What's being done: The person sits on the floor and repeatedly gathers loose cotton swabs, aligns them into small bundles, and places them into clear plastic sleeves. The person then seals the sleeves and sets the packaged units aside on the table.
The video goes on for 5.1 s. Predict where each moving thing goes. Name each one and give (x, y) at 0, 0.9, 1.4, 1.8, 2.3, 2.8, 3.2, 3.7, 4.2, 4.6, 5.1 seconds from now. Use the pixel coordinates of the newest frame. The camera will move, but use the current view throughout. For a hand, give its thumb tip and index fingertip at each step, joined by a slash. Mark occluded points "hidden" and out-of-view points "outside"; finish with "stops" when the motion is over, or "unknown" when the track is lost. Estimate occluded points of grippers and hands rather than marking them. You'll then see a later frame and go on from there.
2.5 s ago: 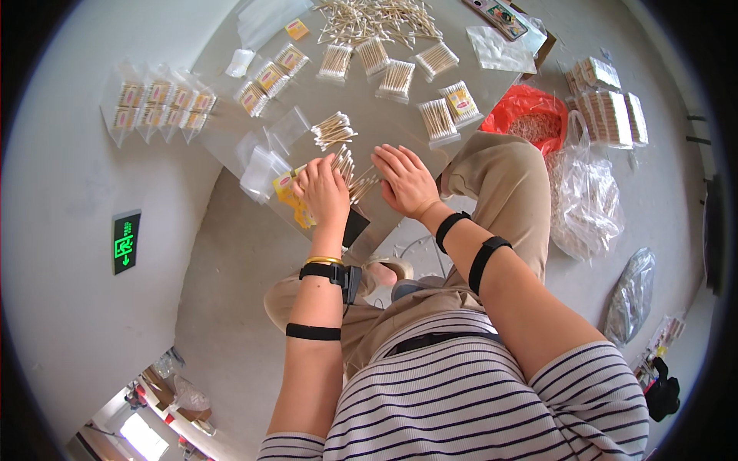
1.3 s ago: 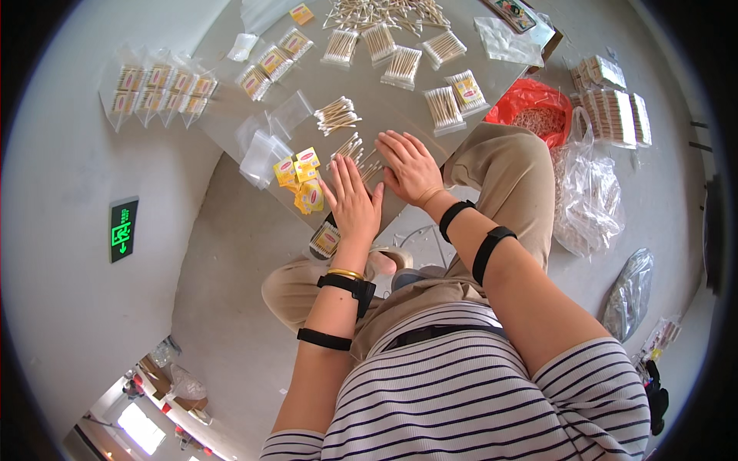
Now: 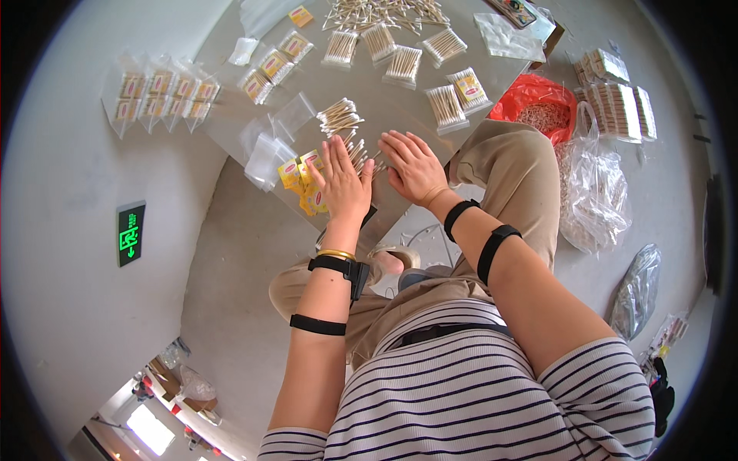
small bunch of loose cotton swabs: (361, 156) (353, 171) (357, 164) (353, 167) (355, 166) (357, 165) (364, 161) (365, 160) (365, 160) (364, 160) (360, 165)
left hand: (371, 162)/(335, 138) (364, 197)/(328, 178) (375, 201)/(338, 184) (377, 200)/(341, 185) unknown

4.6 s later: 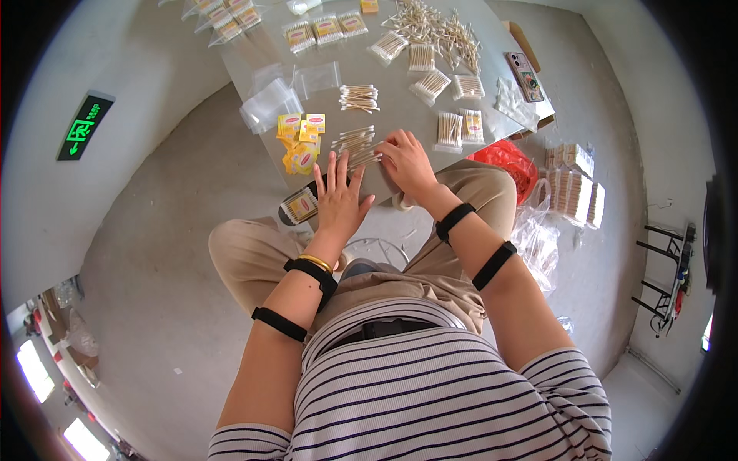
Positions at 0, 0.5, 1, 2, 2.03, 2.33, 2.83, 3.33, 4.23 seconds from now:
single wooden cotton swab: hidden (359, 160) (374, 189) hidden hidden hidden hidden hidden hidden
single wooden cotton swab: hidden hidden hidden hidden hidden (463, 66) (450, 79) (356, 139) hidden
left hand: (369, 198)/(361, 163) (369, 195)/(359, 162) (368, 193)/(366, 193) (363, 216)/(352, 206) (360, 217)/(351, 206) (355, 222)/(350, 207) (357, 219)/(351, 205) (359, 204)/(357, 197) (366, 196)/(362, 191)
right hand: (384, 159)/(378, 152) (373, 154)/(371, 152) (389, 188)/(388, 182) (524, 132)/(523, 125) (510, 119)/(508, 112) (464, 72)/(462, 71) (447, 82)/(444, 78) (361, 156)/(362, 154) (379, 174)/(369, 163)

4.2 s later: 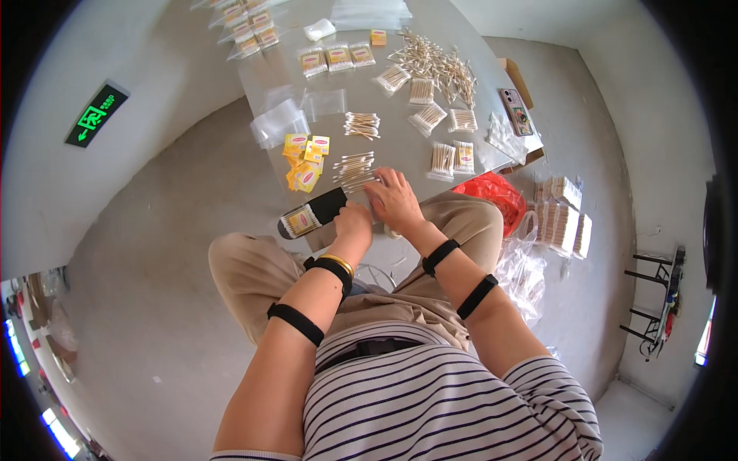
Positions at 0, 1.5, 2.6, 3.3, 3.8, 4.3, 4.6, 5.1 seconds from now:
right hand: (376, 198)/(367, 187) (371, 182)/(357, 172) (371, 173)/(357, 165) (373, 174)/(359, 165) (376, 174)/(360, 164) (375, 178)/(359, 169) (374, 179)/(358, 171) (369, 182)/(357, 176)

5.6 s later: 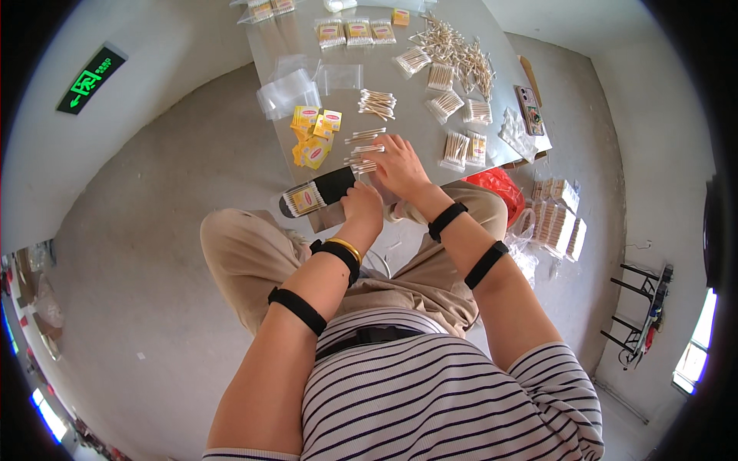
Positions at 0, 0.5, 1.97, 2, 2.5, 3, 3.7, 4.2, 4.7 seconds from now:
left hand: (368, 202)/(363, 194) (368, 201)/(362, 194) (368, 202)/(363, 195) (368, 202)/(363, 195) (372, 208)/(366, 197) (354, 156)/(358, 145) (354, 192)/(334, 155) (364, 189)/(340, 151) (362, 191)/(342, 153)
right hand: (381, 166)/(363, 158) (379, 169)/(365, 160) (385, 173)/(373, 170) (385, 173)/(373, 170) (396, 168)/(384, 159) (394, 173)/(392, 155) (365, 188)/(380, 152) (356, 187)/(370, 149) (349, 188)/(368, 148)

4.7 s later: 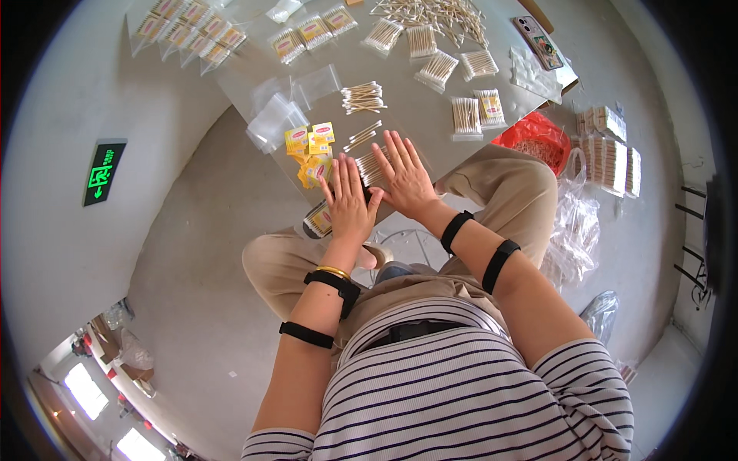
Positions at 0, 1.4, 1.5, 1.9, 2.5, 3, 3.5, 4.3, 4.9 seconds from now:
left hand: (383, 189)/(350, 158) (358, 172)/(354, 170) (358, 172)/(354, 170) (359, 176)/(357, 173) (355, 176)/(351, 167) (380, 189)/(345, 159) (378, 185)/(342, 158) (366, 187)/(351, 169) (351, 176)/(352, 161)

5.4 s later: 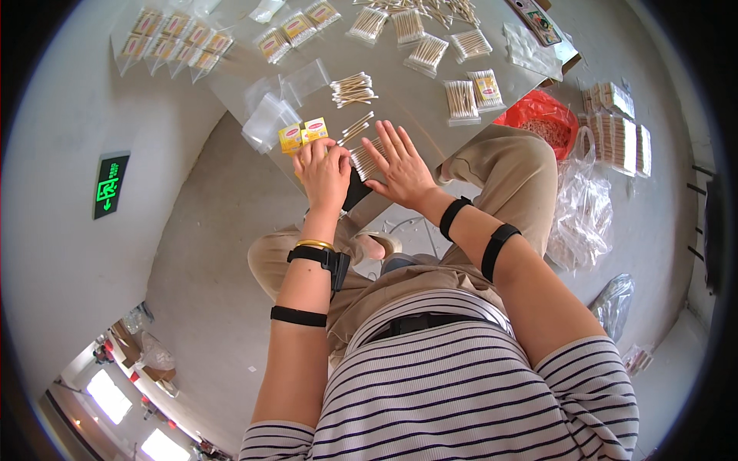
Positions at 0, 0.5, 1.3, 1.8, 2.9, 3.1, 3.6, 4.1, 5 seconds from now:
single wooden cotton swab: hidden hidden (355, 151) (346, 167) (384, 227) (438, 193) (611, 123) hidden hidden
left hand: (344, 160)/(345, 157) (346, 159)/(346, 157) (338, 158)/(335, 155) (346, 174)/(340, 174) (378, 230)/(386, 218) (418, 227)/(438, 209) (375, 200)/(374, 199) (364, 208)/(358, 196) (363, 173)/(355, 151)

